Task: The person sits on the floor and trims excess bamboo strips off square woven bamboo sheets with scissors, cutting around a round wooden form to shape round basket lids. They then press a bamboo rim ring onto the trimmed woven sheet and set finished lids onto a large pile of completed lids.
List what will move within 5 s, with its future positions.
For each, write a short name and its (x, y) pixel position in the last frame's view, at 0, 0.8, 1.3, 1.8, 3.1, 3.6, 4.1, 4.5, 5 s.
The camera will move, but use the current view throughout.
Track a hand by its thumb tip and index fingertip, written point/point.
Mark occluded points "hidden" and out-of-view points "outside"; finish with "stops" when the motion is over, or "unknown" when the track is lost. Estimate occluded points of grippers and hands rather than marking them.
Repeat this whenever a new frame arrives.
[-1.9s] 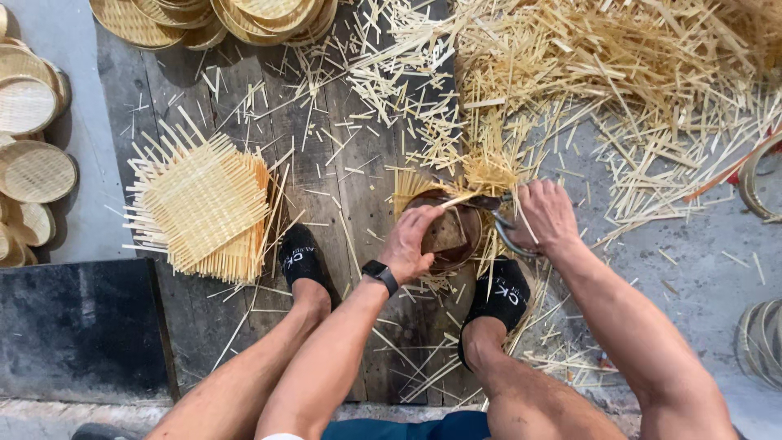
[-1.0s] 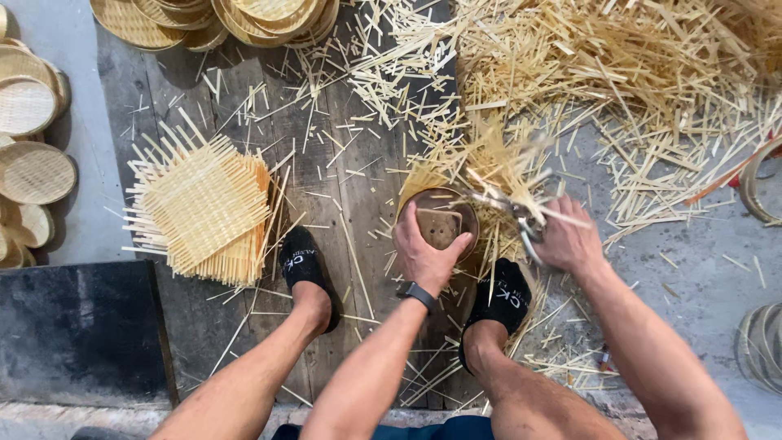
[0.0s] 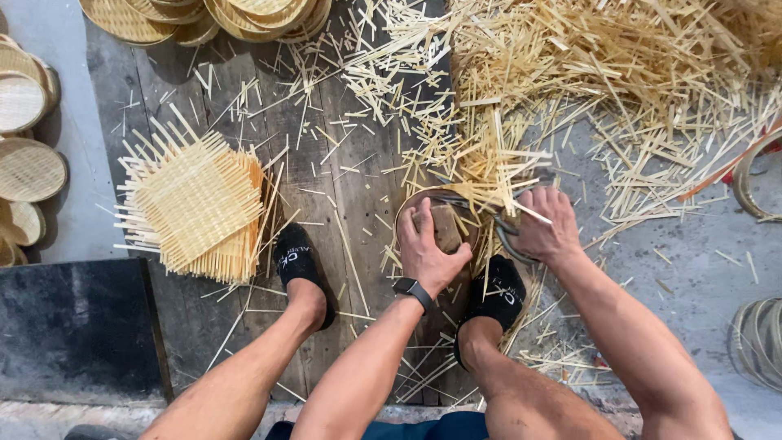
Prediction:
large metal scissors: (503, 222) (557, 209) (586, 158) (563, 191) stops
round wooden form with block handle: (437, 226) (440, 227) (450, 230) (447, 235) (434, 249) (431, 242) (427, 255) (440, 263) (458, 253)
round woven bamboo lid: (434, 193) (440, 195) (442, 196) (447, 200) (434, 243) (435, 239) (426, 218) (438, 230) (452, 210)
left hand: (465, 243)/(421, 194) (459, 257)/(412, 199) (453, 254)/(414, 203) (429, 206)/(422, 196) (407, 259)/(413, 267) (416, 261)/(427, 257) (399, 246)/(397, 226) (429, 238)/(427, 218) (444, 222)/(443, 210)
right hand: (510, 226)/(534, 207) (545, 225)/(566, 228) (575, 160)/(590, 170) (522, 222)/(544, 198) (470, 240)/(470, 242) (464, 255)/(460, 260) (478, 233)/(480, 211) (462, 229)/(453, 210) (457, 234)/(453, 228)

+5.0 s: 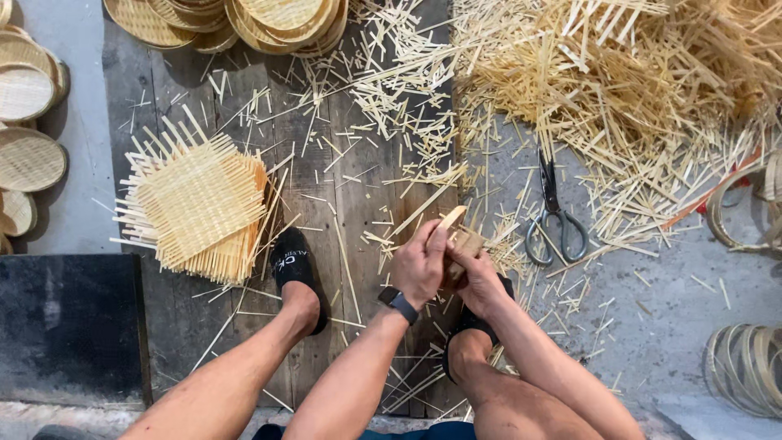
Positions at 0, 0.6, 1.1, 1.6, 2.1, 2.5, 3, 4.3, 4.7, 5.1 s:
round wooden form with block handle: (459, 251) (438, 253) (468, 268) (438, 267) (396, 251) (392, 263) (392, 263) hidden hidden hidden
round woven bamboo lid: (448, 221) (444, 211) (348, 88) outside stops
woven bamboo sheet: (199, 200) (199, 200) (199, 200) (199, 200) (199, 200) (191, 193) (382, 191) (403, 241) stops
bundle of bamboo rings: (747, 369) (747, 369) (747, 369) (747, 369) (747, 369) (747, 369) (747, 369) (747, 369) outside (698, 342)
left hand: (440, 232)/(440, 222) (424, 212)/(425, 205) (297, 94)/(304, 103) (429, 234)/(435, 253) (359, 214)/(345, 191) (231, 215)/(228, 210) (350, 233)/(353, 230) (329, 234)/(316, 220) (292, 228)/(266, 211) (294, 234)/(278, 223)
right hand: (452, 245)/(448, 240) (446, 245)/(439, 235) (496, 264)/(478, 259) (463, 264)/(451, 254) (450, 248)/(443, 243) (469, 257)/(460, 262) (512, 228)/(476, 223) (607, 260)/(645, 259) (721, 346)/outside (622, 327)/(647, 317)

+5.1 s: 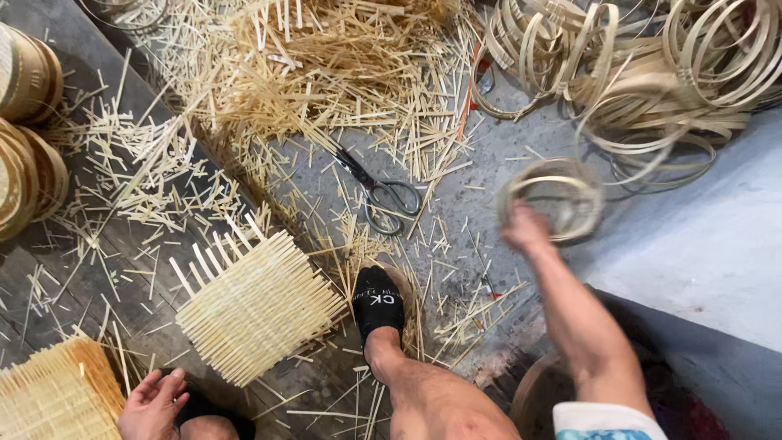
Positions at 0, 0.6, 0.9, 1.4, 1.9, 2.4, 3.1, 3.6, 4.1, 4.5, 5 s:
bundle of bamboo rings: (552, 200) (478, 186) stops
bamboo rim ring: hidden hidden (509, 187) (314, 311) (284, 381) (213, 318) (225, 311) (207, 297) (279, 285) (285, 288) (285, 287)
left hand: (180, 365)/(161, 365) (160, 376)/(140, 377) (148, 368)/(127, 366) (253, 276)/(279, 268) (152, 307)/(210, 348) (125, 324)/(151, 326) (143, 309)/(180, 315) (133, 315)/(155, 337) (231, 307)/(233, 308) (251, 308)/(244, 306) (253, 310)/(245, 307)
right hand: (499, 229)/(512, 207) (508, 176)/(528, 155) (519, 181)/(529, 174) (288, 276)/(272, 267) (207, 352)/(202, 348) (214, 240)/(217, 264) (243, 239)/(260, 268) (254, 250)/(257, 280) (303, 252)/(308, 242) (311, 255)/(313, 245) (307, 250)/(310, 243)

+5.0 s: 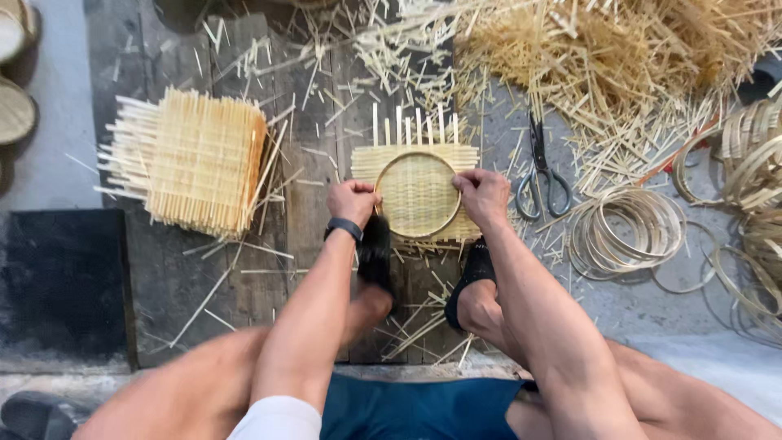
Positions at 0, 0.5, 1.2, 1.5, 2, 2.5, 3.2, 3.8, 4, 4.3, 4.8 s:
large metal scissors: (540, 169) (540, 169) (540, 169) (540, 169) (540, 169) (540, 169) (536, 191) (504, 189) (483, 198) (488, 198) (497, 197)
round wooden form with block handle: hidden hidden hidden hidden hidden (422, 178) (422, 186) (417, 185) (421, 190) (421, 188) (439, 188)
woven bamboo sheet: (415, 193) (415, 193) (427, 169) (430, 167) (420, 182) (448, 190) (436, 164) (424, 170) (426, 175) (426, 173) (446, 173)
left hand: (380, 193)/(375, 187) (381, 188)/(376, 189) (413, 157)/(414, 153) (411, 153)/(413, 153) (411, 155)/(408, 160) (416, 216)/(424, 196) (439, 219)/(416, 163) (418, 211)/(416, 176) (410, 213)/(422, 184) (418, 213)/(415, 174) (441, 215)/(430, 168)
right hand: (457, 179)/(461, 176) (457, 182)/(462, 177) (394, 245)/(401, 192) (401, 239)/(402, 194) (428, 156)/(428, 164) (585, 192)/(584, 189) (521, 216)/(525, 209) (480, 218)/(485, 214) (457, 216)/(470, 218) (473, 217)/(489, 228) (511, 207)/(523, 200)

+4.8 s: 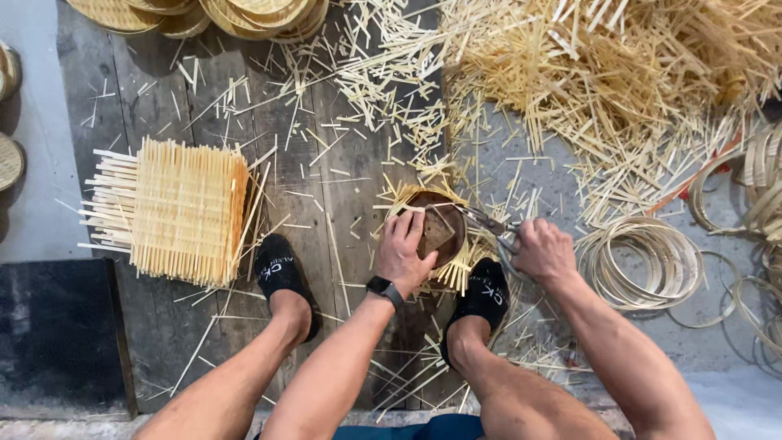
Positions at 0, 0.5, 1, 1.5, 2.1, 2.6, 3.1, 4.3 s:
large metal scissors: (496, 229) (494, 222) (484, 221) (481, 223) (472, 216) stops
round wooden form with block handle: (431, 229) (428, 232) (428, 231) (417, 234) stops
woven bamboo sheet: (431, 231) (428, 232) (426, 227) (417, 230) (409, 226) (411, 226) (416, 227) (413, 233)
left hand: (435, 255)/(420, 209) (414, 254)/(427, 211) (438, 251)/(406, 202) (424, 262)/(422, 208) (419, 249)/(401, 201) (400, 257)/(421, 210) (429, 256)/(393, 200) (417, 266)/(431, 217)
right hand: (511, 240)/(524, 231) (499, 235)/(519, 218) (497, 231)/(514, 216) (491, 225)/(509, 215) (490, 226)/(504, 213) (482, 229)/(505, 211) (487, 226)/(503, 209) (489, 234)/(511, 220)

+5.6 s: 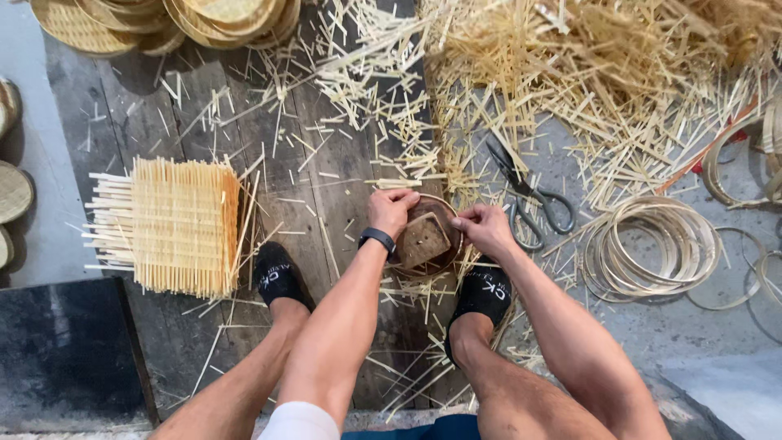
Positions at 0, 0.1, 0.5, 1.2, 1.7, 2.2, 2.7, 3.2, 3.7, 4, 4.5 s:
round wooden form with block handle: (423, 237) (421, 235) (422, 231) (418, 223) (437, 230) (470, 239) (446, 236) (413, 218) stops
woven bamboo sheet: (423, 235) (421, 232) (422, 231) (418, 224) (422, 202) (337, 168) outside stops
woven bamboo sheet: (180, 227) (180, 227) (180, 227) (180, 227) (180, 227) (180, 227) (180, 227) (180, 227) (184, 218) (183, 219) (93, 202)
left hand: (414, 188)/(408, 185) (396, 189)/(391, 187) (389, 237)/(386, 233) (399, 243)/(400, 240) (405, 212)/(408, 203) (270, 131)/(298, 140) (406, 205)/(416, 227) (289, 210)/(252, 191) (234, 243)/(201, 236) (234, 247)/(207, 245) (109, 242)/(104, 236)
right hand: (454, 219)/(456, 221) (454, 229)/(455, 230) (456, 238)/(455, 241) (451, 238)/(448, 244) (432, 245)/(453, 217) (495, 245)/(482, 217) (473, 241)/(458, 213) (447, 232)/(442, 240) (466, 232)/(456, 235) stops

